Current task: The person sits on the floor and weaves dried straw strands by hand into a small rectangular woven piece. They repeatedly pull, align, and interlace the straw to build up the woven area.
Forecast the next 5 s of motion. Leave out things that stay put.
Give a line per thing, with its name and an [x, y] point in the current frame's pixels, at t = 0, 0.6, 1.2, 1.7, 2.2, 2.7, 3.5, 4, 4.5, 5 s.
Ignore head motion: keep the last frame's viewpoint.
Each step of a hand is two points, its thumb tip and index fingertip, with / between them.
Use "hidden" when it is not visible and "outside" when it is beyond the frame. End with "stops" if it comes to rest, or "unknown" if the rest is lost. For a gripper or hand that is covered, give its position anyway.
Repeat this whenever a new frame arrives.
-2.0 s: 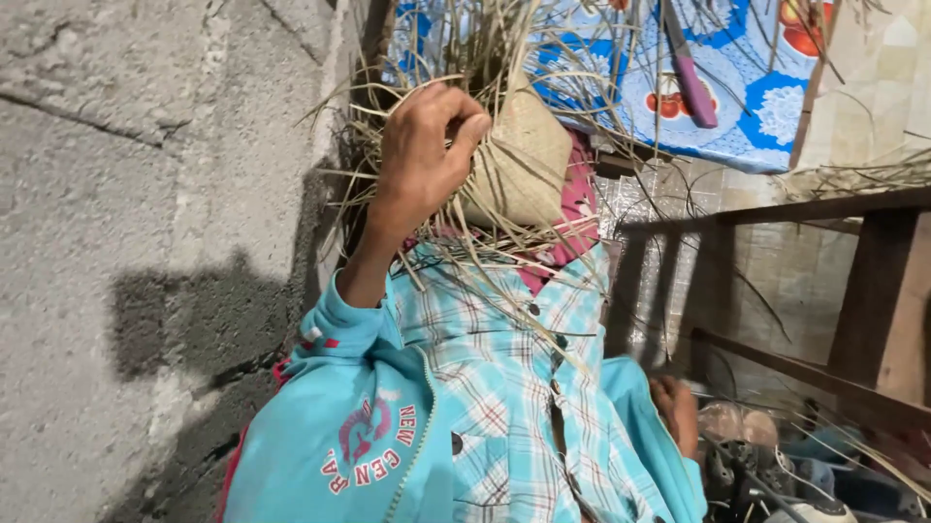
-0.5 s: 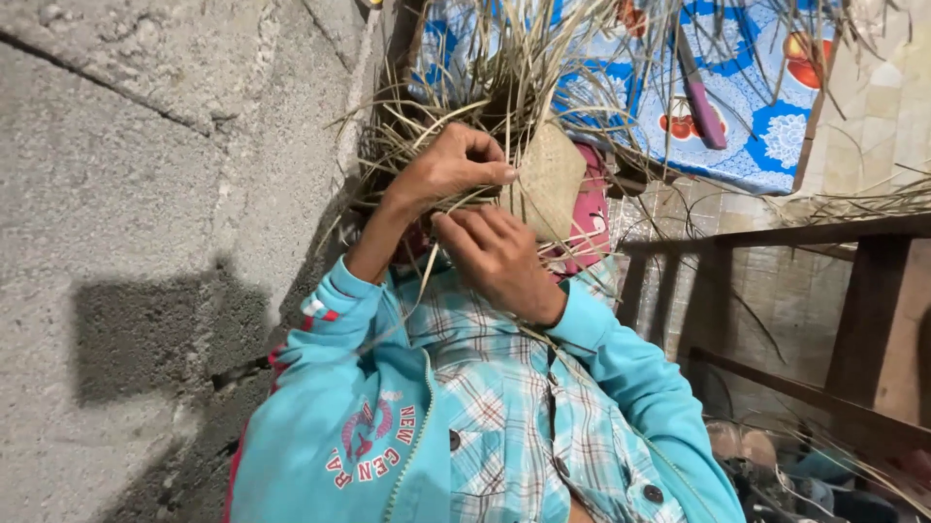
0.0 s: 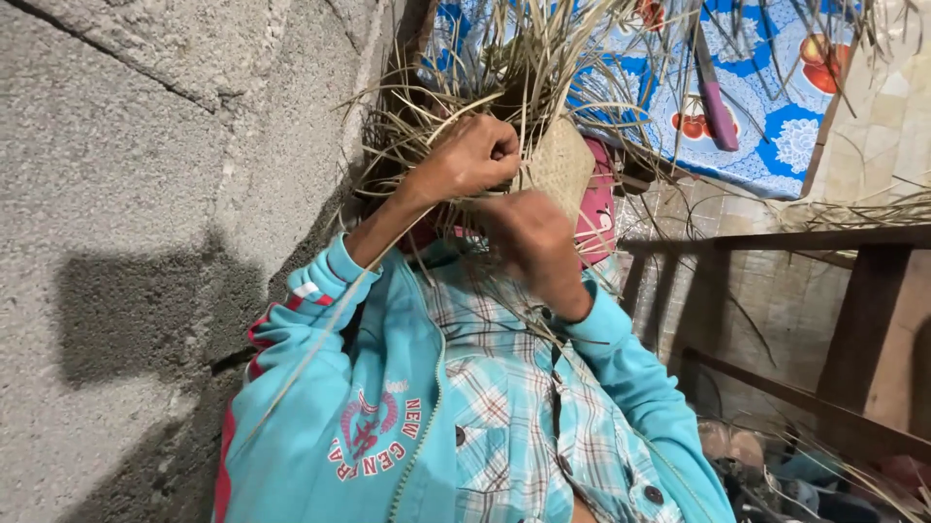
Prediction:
left hand: [517, 163]/[509, 167] [507, 164]/[502, 166] [506, 160]/[509, 164] [519, 171]/[516, 174] [523, 172]/[524, 175] [540, 174]/[531, 170] [523, 157]/[525, 162] [537, 169]/[535, 171] [534, 186]/[534, 178] [523, 173]/[525, 174]
right hand: [492, 220]/[474, 207] [529, 151]/[520, 152] [529, 174]/[538, 178] [563, 189]/[565, 192] [538, 186]/[536, 197] [553, 156]/[547, 161] [547, 182]/[546, 180] [553, 175]/[550, 184] [560, 160]/[559, 157] [599, 191]/[590, 189]

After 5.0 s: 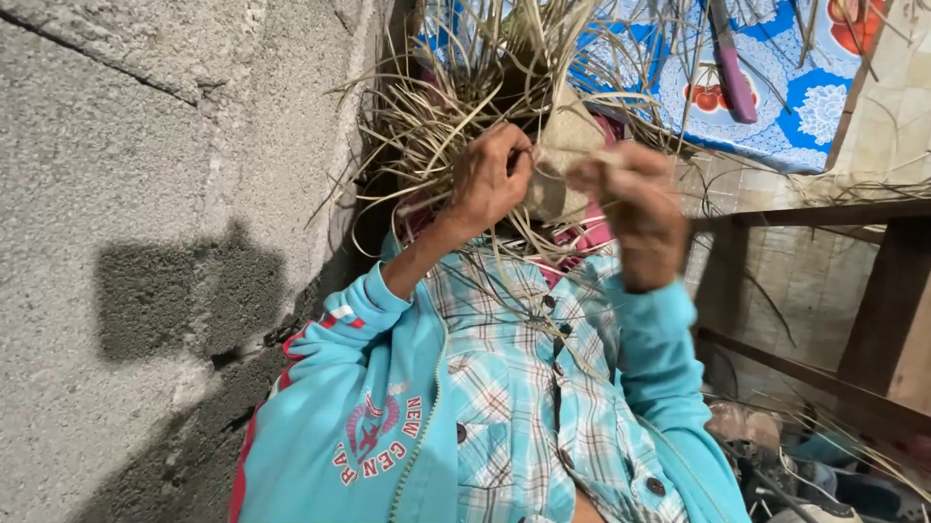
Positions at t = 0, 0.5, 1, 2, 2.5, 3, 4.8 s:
left hand: [523, 158]/[525, 159] [529, 142]/[521, 138] [531, 140]/[524, 133] [529, 147]/[532, 141] [535, 153]/[534, 145] [528, 142]/[518, 155] [531, 150]/[525, 157]
right hand: [600, 178]/[590, 176] [759, 104]/[749, 116] [928, 166]/outside [535, 155]/[537, 138] [555, 198]/[555, 195] [567, 177]/[570, 167] [886, 59]/outside

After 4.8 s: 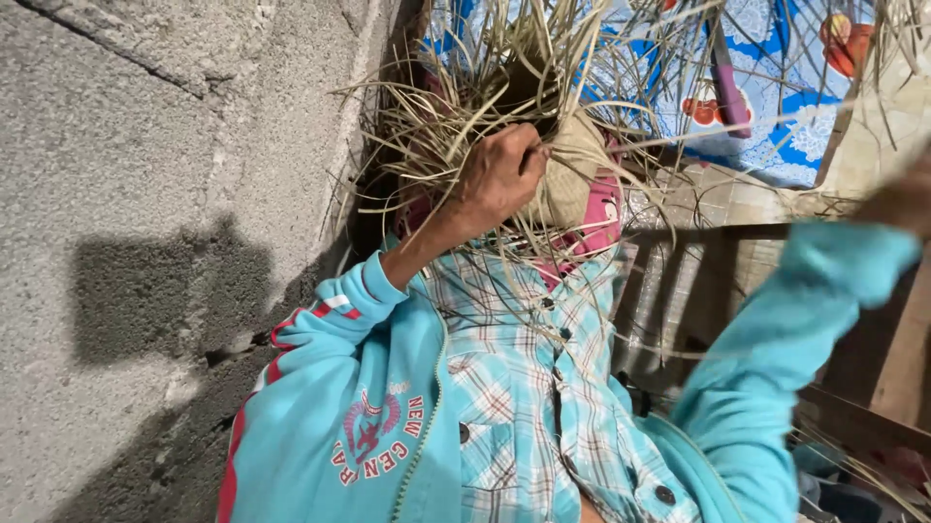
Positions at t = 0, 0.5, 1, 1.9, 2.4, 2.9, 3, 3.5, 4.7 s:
woven straw piece with loose strands: [556, 160] [566, 151] [575, 159] [571, 170] [578, 161] [573, 160] [575, 160] [583, 169] [589, 167]
left hand: [538, 151]/[531, 157] [540, 146]/[537, 147] [537, 180]/[536, 179] [527, 182]/[531, 186] [523, 188]/[527, 188] [523, 177]/[530, 183] [527, 178]/[532, 182] [550, 183]/[547, 188] [556, 192]/[561, 192]
right hand: [874, 75]/[924, 65] [612, 188]/[598, 193] [550, 234]/[549, 239] [523, 296]/[510, 286] [542, 197]/[537, 177] [545, 191]/[546, 188] [547, 192]/[547, 191] [549, 215]/[554, 213] [581, 188]/[587, 174]

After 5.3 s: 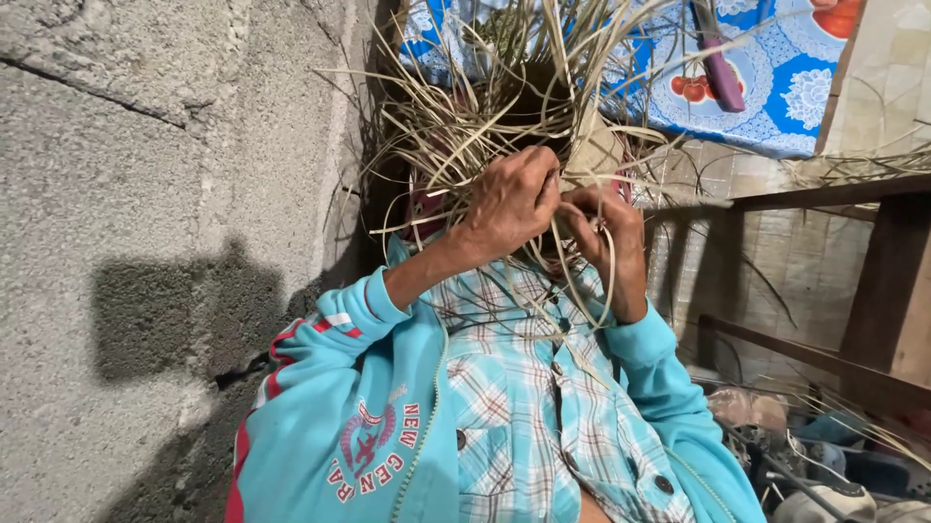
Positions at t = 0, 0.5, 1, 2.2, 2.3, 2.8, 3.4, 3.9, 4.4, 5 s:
woven straw piece with loose strands: [576, 163] [572, 169] [568, 168] [558, 168] [557, 168] [559, 162] stops
left hand: [549, 178]/[551, 175] [550, 190]/[550, 184] [542, 175]/[535, 184] [528, 177]/[521, 183] [523, 178]/[516, 182] [506, 179]/[502, 190] [522, 187]/[528, 185] [525, 175]/[532, 182] [533, 176]/[535, 179] [537, 189]/[534, 186]
right hand: [552, 205]/[555, 204] [628, 180]/[616, 193] [754, 195]/[682, 183] [466, 244]/[456, 230] [481, 246]/[471, 232] [515, 205]/[527, 206] [539, 175]/[539, 192] [542, 188]/[547, 181] [552, 196]/[558, 202] [568, 164]/[568, 170]

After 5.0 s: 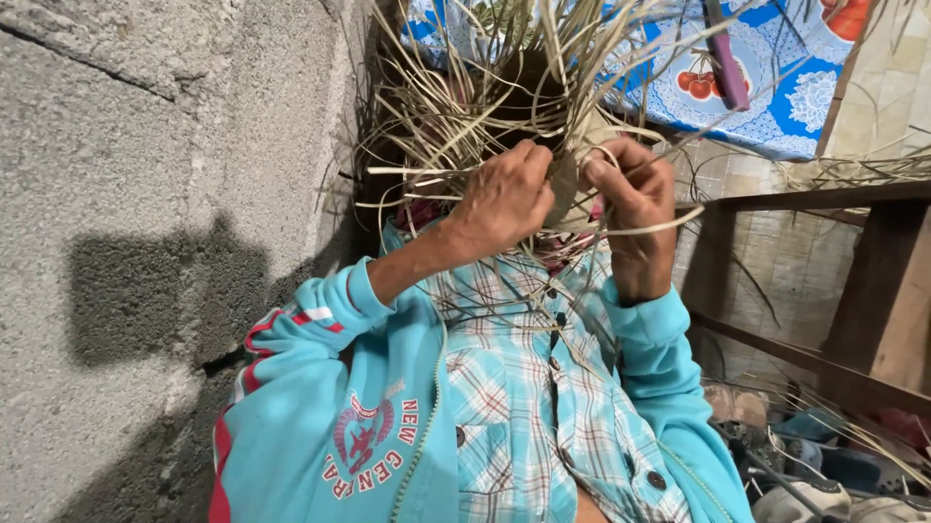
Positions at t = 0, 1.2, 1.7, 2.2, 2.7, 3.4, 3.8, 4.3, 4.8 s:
woven straw piece with loose strands: [570, 153] [577, 151] [576, 143] [583, 131] [588, 105] [588, 110] [609, 74] [603, 79] [612, 72]
left hand: [542, 183]/[538, 180] [548, 166]/[548, 169] [552, 165]/[549, 160] [544, 152]/[544, 152] [540, 132]/[543, 134] [558, 115]/[530, 128] [567, 96]/[537, 102] [569, 109]/[548, 121] [575, 113]/[569, 116]
right hand: [579, 159]/[578, 165] [572, 164]/[566, 172] [568, 148]/[574, 148] [580, 151]/[581, 150] [565, 145]/[568, 129] [785, 92]/[709, 61] [551, 116]/[532, 94] [575, 115]/[575, 113] [593, 83]/[591, 71]

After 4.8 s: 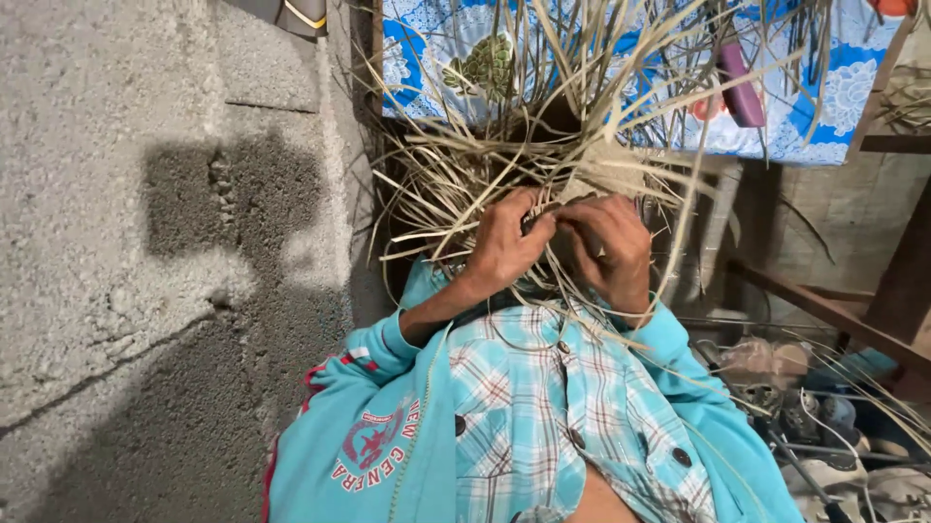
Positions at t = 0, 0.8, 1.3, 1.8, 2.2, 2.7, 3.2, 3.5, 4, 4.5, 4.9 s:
woven straw piece with loose strands: [582, 189] [573, 176] [573, 198] [564, 194] [553, 190] [557, 185] [571, 191] stops
left hand: [553, 218]/[549, 213] [537, 194]/[534, 188] [557, 187]/[519, 215] [518, 212]/[514, 209] [509, 219]/[502, 226] [503, 218]/[502, 217] [509, 221]/[522, 219] [513, 222]/[519, 221] [525, 231]/[526, 231] [525, 235]/[524, 230] [526, 226]/[529, 228]
right hand: [558, 225]/[554, 214] [547, 214]/[558, 206] [671, 327]/[676, 341] [563, 225]/[575, 192] [514, 232]/[519, 212] [518, 216]/[507, 199] [527, 247]/[529, 229] [548, 300]/[528, 234] [529, 265]/[524, 236] [547, 217]/[542, 207] [545, 231]/[535, 218]

